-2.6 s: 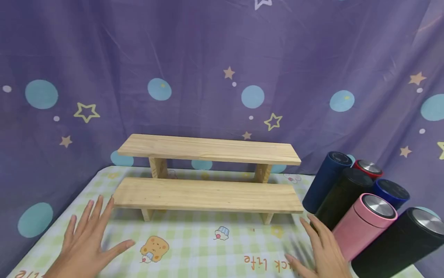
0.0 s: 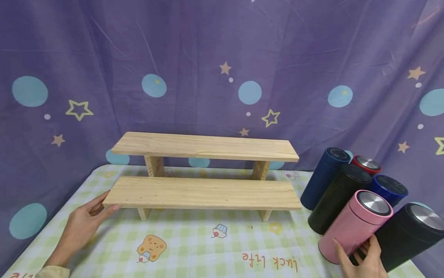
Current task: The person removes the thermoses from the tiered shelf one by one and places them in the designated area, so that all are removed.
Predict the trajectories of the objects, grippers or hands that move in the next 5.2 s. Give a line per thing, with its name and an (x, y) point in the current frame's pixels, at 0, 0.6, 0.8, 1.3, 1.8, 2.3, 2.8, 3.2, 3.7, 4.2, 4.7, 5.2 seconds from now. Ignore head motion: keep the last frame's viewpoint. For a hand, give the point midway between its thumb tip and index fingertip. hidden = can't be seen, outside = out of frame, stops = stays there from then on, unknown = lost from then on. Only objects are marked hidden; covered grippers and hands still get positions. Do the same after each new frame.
pink thermos: (354, 226) (350, 225) (349, 223) (344, 217) (333, 208) (320, 202) (305, 197) (296, 192) (284, 187) (273, 181) (261, 172) (249, 163)
right hand: (349, 238) (345, 237) (343, 234) (334, 226) (322, 220) (310, 214) (298, 209) (289, 203) (278, 198) (266, 193) (254, 184) (244, 174)

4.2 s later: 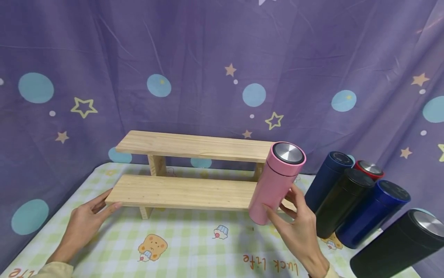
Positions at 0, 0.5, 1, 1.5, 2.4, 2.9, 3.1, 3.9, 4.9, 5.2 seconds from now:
pink thermos: (276, 183) (264, 173) (253, 164) (244, 154) (236, 141) (230, 133) (226, 127) (216, 116) (208, 110) (206, 110)
right hand: (269, 195) (257, 186) (247, 175) (238, 164) (230, 150) (224, 142) (219, 136) (212, 124) (205, 116) (203, 116)

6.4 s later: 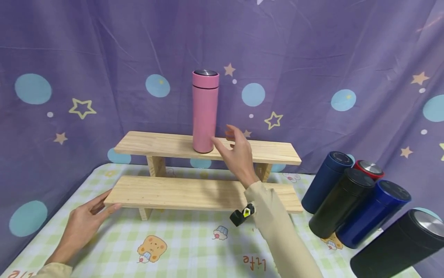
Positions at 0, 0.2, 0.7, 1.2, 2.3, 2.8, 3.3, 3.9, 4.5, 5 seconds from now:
right hand: (214, 132) (220, 140) (237, 160) (253, 175) (285, 200) (302, 207) (316, 213) (335, 218) (336, 214) (333, 210)

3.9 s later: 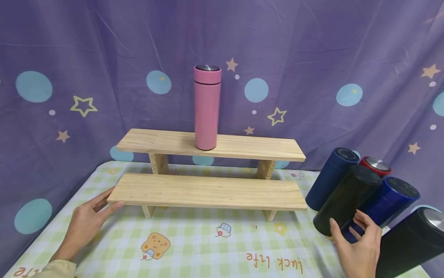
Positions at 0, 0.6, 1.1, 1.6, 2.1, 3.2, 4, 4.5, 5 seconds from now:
all-black thermos: (348, 200) (348, 200) (347, 199) (347, 200) (348, 200) (348, 197) (351, 188) (350, 180) (345, 175)
right hand: (340, 216) (341, 212) (338, 207) (338, 207) (339, 207) (340, 203) (341, 197) (338, 189) (334, 185)

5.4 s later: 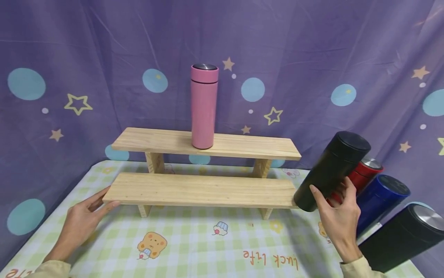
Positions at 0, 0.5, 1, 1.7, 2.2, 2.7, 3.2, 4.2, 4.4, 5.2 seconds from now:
all-black thermos: (332, 171) (318, 165) (305, 155) (293, 145) (285, 138) (279, 131) (272, 124) (259, 112) (257, 111) (248, 107)
right hand: (321, 180) (307, 175) (294, 165) (283, 156) (275, 150) (269, 143) (261, 134) (250, 122) (247, 121) (239, 116)

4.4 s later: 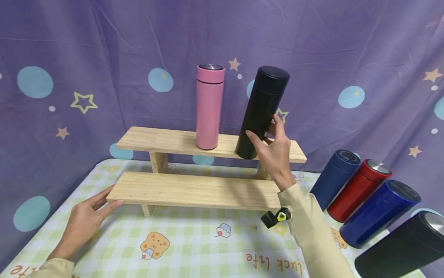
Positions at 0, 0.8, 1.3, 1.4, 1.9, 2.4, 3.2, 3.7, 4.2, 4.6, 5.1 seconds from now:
all-black thermos: (262, 112) (253, 108) (251, 109) stops
right hand: (252, 122) (244, 117) (243, 116) (242, 116) (241, 116) (245, 126) (276, 152) (295, 169) (310, 180) (322, 185) (330, 187)

